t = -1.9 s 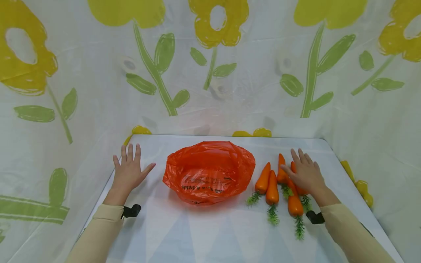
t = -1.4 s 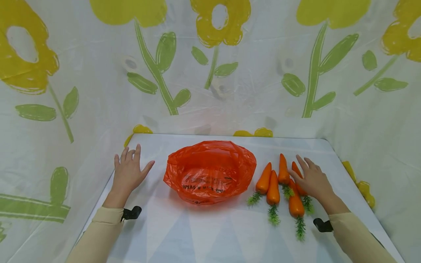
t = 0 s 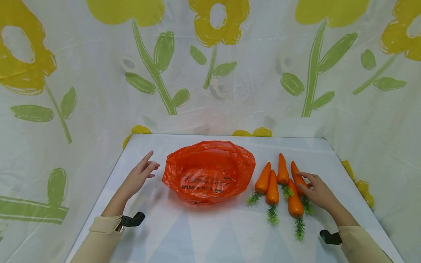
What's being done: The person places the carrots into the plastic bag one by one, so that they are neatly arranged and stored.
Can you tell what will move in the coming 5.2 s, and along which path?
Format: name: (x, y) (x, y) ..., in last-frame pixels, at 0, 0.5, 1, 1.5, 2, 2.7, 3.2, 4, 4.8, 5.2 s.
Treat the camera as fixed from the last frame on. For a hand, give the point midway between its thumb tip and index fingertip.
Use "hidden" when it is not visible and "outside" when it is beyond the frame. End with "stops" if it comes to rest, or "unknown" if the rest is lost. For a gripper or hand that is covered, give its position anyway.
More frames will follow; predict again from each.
orange toy carrot with green leaves: (298, 179) (298, 179) (298, 179) (300, 179) (300, 177) (297, 175) (292, 172) (284, 170) (276, 168) (272, 167)
left hand: (153, 158) (162, 163) (169, 170) (171, 173) (172, 174) (172, 175) (173, 175) stops
right hand: (296, 181) (297, 184) (296, 185) (298, 184) (298, 182) (295, 179) (291, 175) (284, 174) (276, 174) (272, 173)

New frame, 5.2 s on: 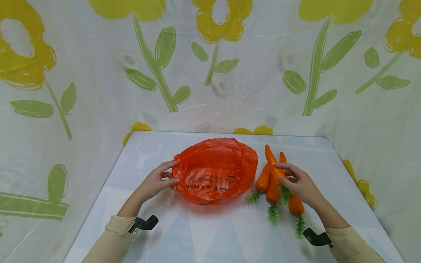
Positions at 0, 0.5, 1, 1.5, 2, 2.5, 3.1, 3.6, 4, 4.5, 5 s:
orange toy carrot with green leaves: (274, 165) (269, 164) (266, 163) (261, 162) (251, 163) (243, 164) (233, 165) (227, 164) (223, 164) (219, 166) (215, 166)
right hand: (275, 172) (270, 171) (267, 170) (264, 171) (254, 171) (246, 171) (234, 173) (226, 168) (222, 168) (219, 170) (214, 169)

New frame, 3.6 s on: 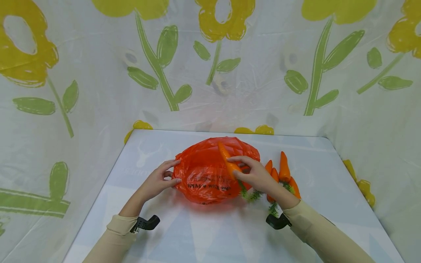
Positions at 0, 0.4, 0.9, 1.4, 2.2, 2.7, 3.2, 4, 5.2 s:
orange toy carrot with green leaves: (229, 163) (225, 163) (221, 165) (217, 165) (212, 162) (212, 161) (210, 162) (205, 165) (196, 174)
right hand: (228, 167) (224, 168) (221, 169) (216, 168) (210, 162) (210, 159) (207, 160) (201, 162) (191, 173)

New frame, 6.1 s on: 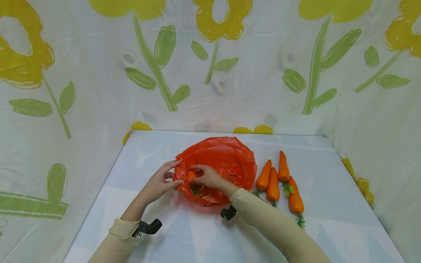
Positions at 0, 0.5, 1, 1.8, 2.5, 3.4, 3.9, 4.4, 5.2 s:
right hand: (187, 176) (187, 176) (189, 174) (195, 173) (200, 173) (207, 174) (214, 172) (222, 169) (234, 168)

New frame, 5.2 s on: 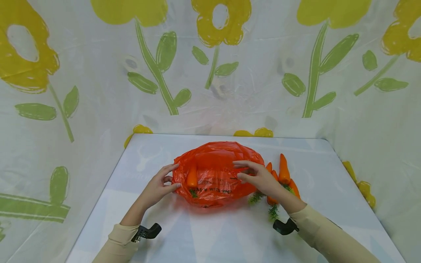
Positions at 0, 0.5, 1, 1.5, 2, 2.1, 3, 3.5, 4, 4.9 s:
orange toy carrot with green leaves: (295, 191) (295, 191) (295, 191) (295, 191) (295, 191) (295, 191) (295, 191) (295, 191) (295, 191) (289, 198)
right hand: (234, 170) (241, 170) (248, 169) (255, 168) (264, 168) (267, 168) (279, 177) (290, 181) (297, 187) (293, 201)

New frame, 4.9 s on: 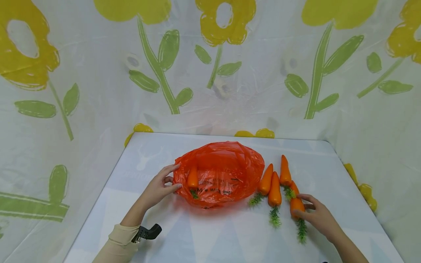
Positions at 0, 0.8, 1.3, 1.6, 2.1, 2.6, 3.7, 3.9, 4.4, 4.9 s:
orange toy carrot with green leaves: (297, 203) (304, 198) (306, 195) (306, 194) (305, 191) (304, 188) (297, 184) (295, 184) (290, 185) (286, 184)
right hand: (294, 203) (301, 199) (303, 197) (305, 195) (304, 193) (303, 190) (298, 186) (295, 186) (290, 187) (286, 186)

